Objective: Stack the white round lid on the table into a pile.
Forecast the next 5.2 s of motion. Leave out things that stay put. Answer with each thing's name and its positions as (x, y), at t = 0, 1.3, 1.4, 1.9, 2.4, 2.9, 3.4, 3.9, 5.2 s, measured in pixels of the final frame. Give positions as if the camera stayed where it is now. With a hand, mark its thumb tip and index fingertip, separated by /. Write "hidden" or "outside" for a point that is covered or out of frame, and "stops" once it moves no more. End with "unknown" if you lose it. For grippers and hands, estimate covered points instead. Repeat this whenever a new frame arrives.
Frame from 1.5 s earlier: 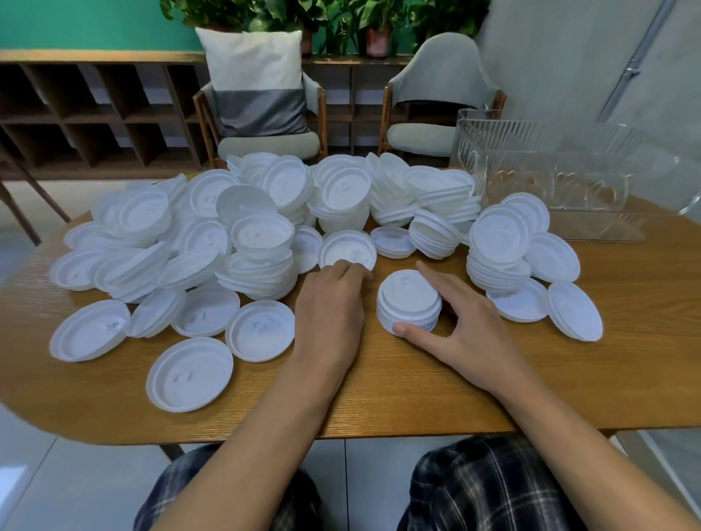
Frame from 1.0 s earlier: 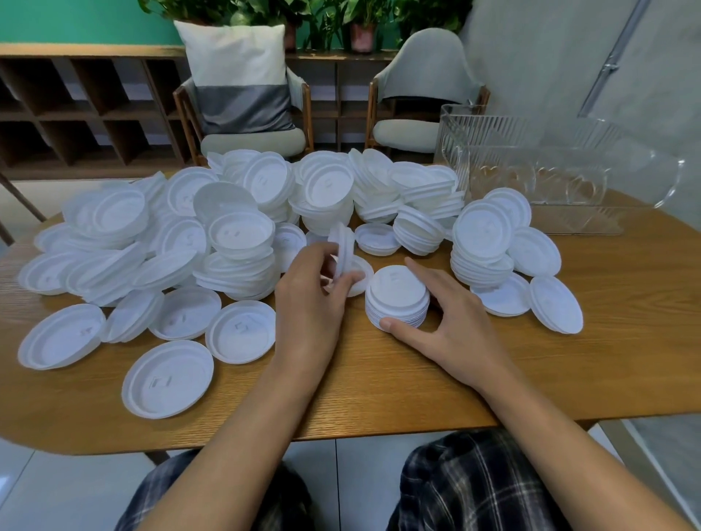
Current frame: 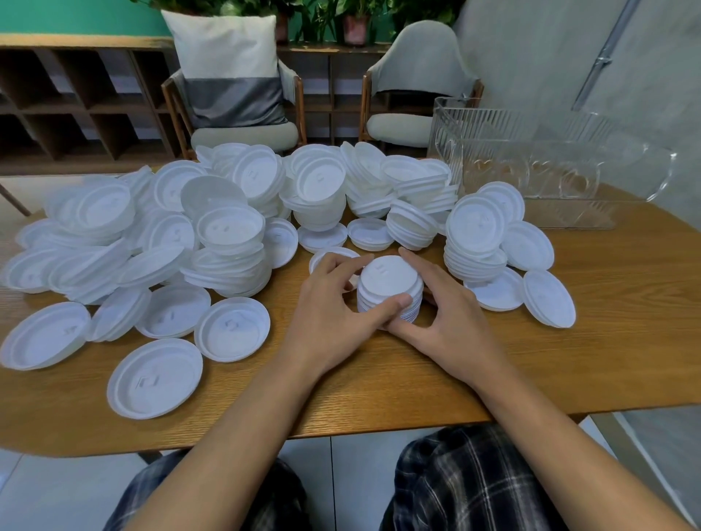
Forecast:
white round lid: (333, 266) (333, 266) (333, 270) (340, 260) (372, 281) (383, 292) (380, 284) (380, 288) (362, 293)
left hand: (406, 295)/(378, 252) (354, 295)/(342, 276) (353, 291)/(341, 271) (334, 246)/(336, 224) (362, 259)/(371, 254) (375, 298)/(371, 236) (390, 303)/(372, 239) (403, 311)/(371, 237) (251, 271)/(237, 246)
right hand: (380, 318)/(400, 252) (385, 316)/(400, 250) (385, 315)/(398, 252) (383, 314)/(404, 245) (377, 329)/(386, 253) (379, 329)/(387, 255) (381, 328)/(392, 251) (379, 329)/(394, 251) (344, 325)/(358, 258)

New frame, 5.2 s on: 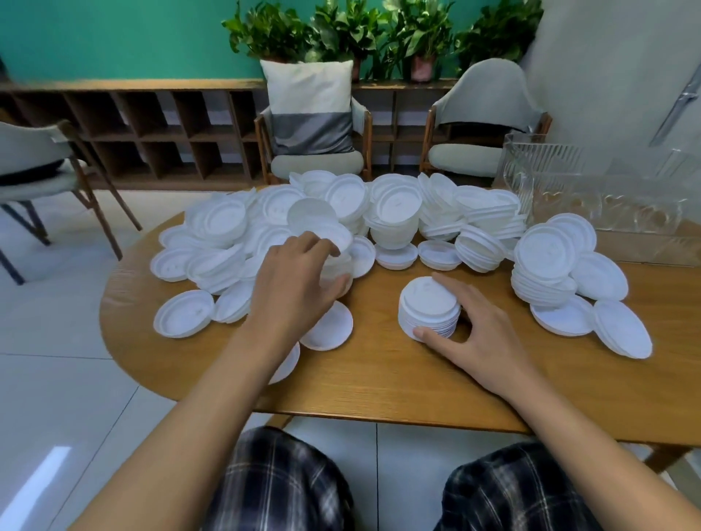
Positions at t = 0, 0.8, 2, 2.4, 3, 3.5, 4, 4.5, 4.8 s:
white round lid: hidden hidden (448, 256) (467, 269) (475, 294) (478, 299) (477, 301) (476, 302) (483, 299)
bunch of white round lids: (321, 233) (420, 258) (391, 258) stops
left hand: (340, 277)/(331, 256) (412, 297)/(408, 294) (451, 267)/(444, 256) (458, 267)/(463, 235) (490, 309)/(477, 266) (510, 319)/(475, 275) (502, 320)/(471, 278) (502, 314)/(468, 284) (449, 268)/(448, 249)
right hand: (417, 331)/(432, 274) (452, 332)/(465, 276) (470, 331)/(490, 280) (469, 327)/(497, 263) (467, 327)/(488, 271) (469, 337)/(486, 275) (466, 336)/(488, 272) (462, 334)/(485, 274) (466, 332)/(491, 273)

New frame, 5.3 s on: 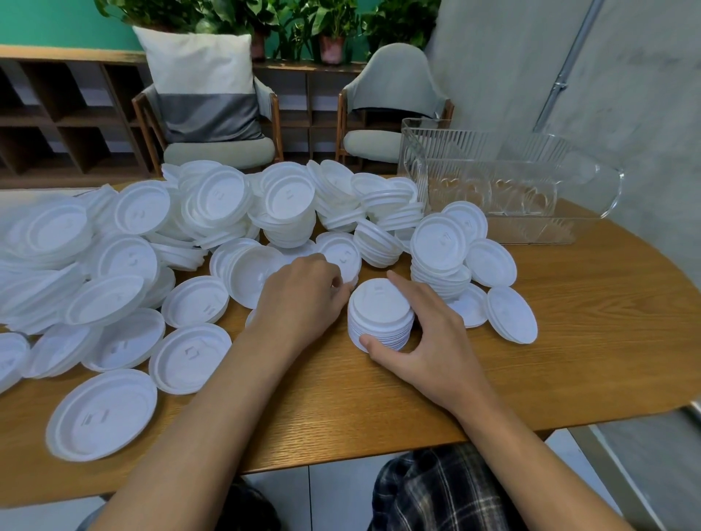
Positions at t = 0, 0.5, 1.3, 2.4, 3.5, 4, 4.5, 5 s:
white round lid: (336, 256) (346, 244) (372, 295) (381, 301) (381, 301) hidden hidden hidden
white round lid: hidden (335, 277) (335, 277) (338, 286) (342, 257) (377, 298) stops
left hand: (352, 275)/(334, 284) (343, 257)/(340, 239) (372, 293)/(364, 271) (352, 283)/(346, 274) (327, 256)/(326, 234) (372, 298)/(358, 278) (392, 318)/(376, 266) (374, 309)/(362, 267)

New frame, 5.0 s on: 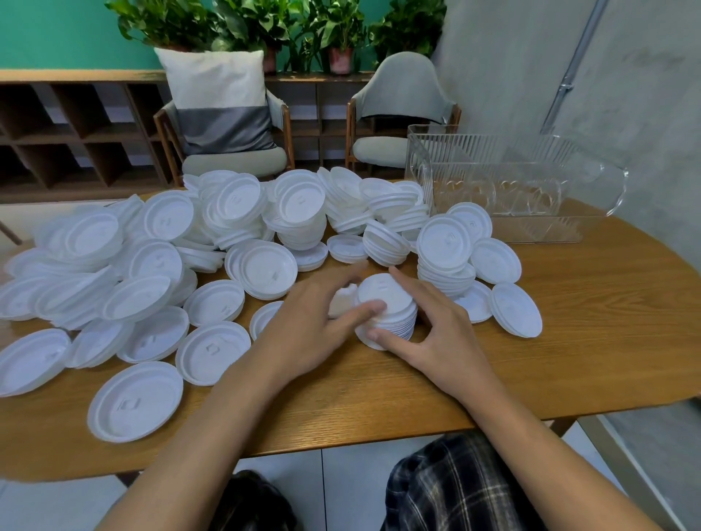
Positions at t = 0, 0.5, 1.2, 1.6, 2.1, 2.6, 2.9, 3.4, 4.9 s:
white round lid: (342, 302) (338, 293) (363, 269) (382, 291) (385, 294) (383, 295) (381, 296) (352, 295) hidden
white round lid: (272, 323) (272, 323) (272, 323) (272, 323) (272, 323) (272, 323) (272, 323) (277, 332) (340, 296)
left hand: (381, 303)/(370, 265) (336, 309)/(333, 306) (357, 281)/(333, 238) (391, 301)/(365, 277) (398, 311)/(375, 268) (411, 313)/(386, 271) (409, 315)/(385, 267) (307, 345)/(294, 334) (329, 317)/(342, 256)
right hand: (370, 335)/(389, 268) (371, 334)/(389, 270) (372, 328)/(397, 255) (372, 327)/(394, 262) (373, 332)/(396, 258) (376, 336)/(388, 271) (374, 337)/(386, 270) (338, 334)/(358, 269) (335, 333)/(351, 272)

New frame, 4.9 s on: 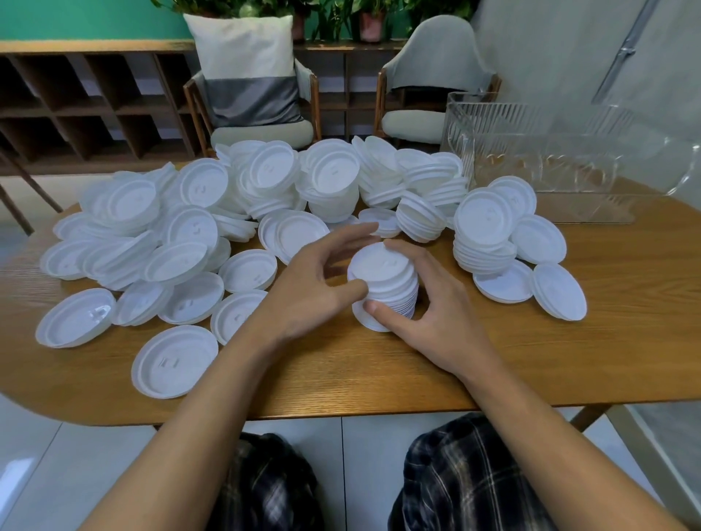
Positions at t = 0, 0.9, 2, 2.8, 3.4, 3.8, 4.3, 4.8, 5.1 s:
white round lid: (379, 266) (384, 272) (339, 279) (339, 279) hidden hidden hidden hidden hidden
white round lid: (241, 317) (241, 317) (254, 318) (317, 252) (335, 272) (336, 274) stops
left hand: (364, 288)/(379, 227) (417, 287)/(378, 251) (283, 339)/(268, 310) (276, 233)/(302, 245) (329, 298)/(344, 243) (366, 293)/(337, 249) (358, 290)/(327, 258) (368, 291)/(328, 257) (359, 294)/(324, 246)
right hand: (369, 305)/(387, 244) (371, 312)/(395, 234) (318, 316)/(335, 251) (318, 312)/(347, 240) (321, 308)/(344, 245) (323, 315)/(350, 242) (321, 319)/(344, 246) (326, 317)/(345, 247) (326, 319)/(341, 251)

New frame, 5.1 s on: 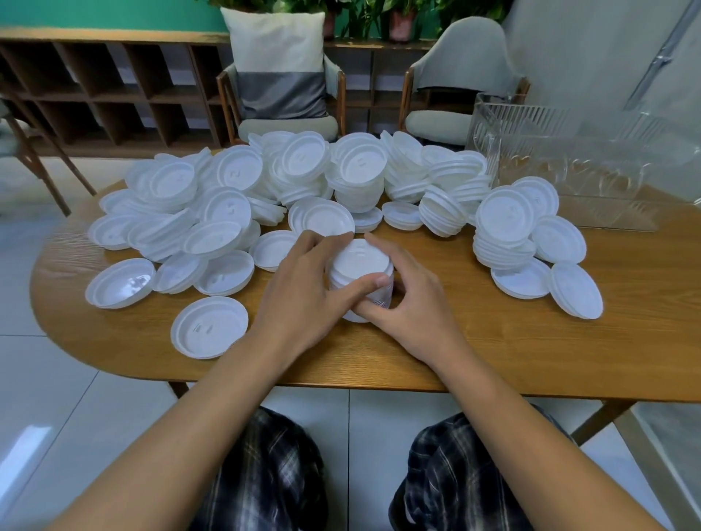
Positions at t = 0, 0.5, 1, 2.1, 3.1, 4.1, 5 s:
white round lid: (360, 261) (339, 264) (339, 264) hidden hidden hidden hidden
white round lid: (209, 326) (221, 326) (269, 302) (347, 254) (349, 260) (388, 249) (384, 238)
white round lid: (275, 250) (275, 250) (275, 250) (275, 250) (275, 250) (275, 250) (330, 227)
left hand: (382, 275)/(350, 231) (270, 341)/(250, 306) (285, 305)/(286, 283) (341, 271)/(351, 232) (370, 279)/(343, 238) (375, 251)/(365, 230) (329, 248)/(328, 234)
right hand: (348, 298)/(366, 237) (325, 295)/(341, 236) (327, 295)/(344, 243) (333, 290)/(362, 229) (331, 299)/(360, 229) (371, 284)/(389, 228) (367, 272)/(387, 219)

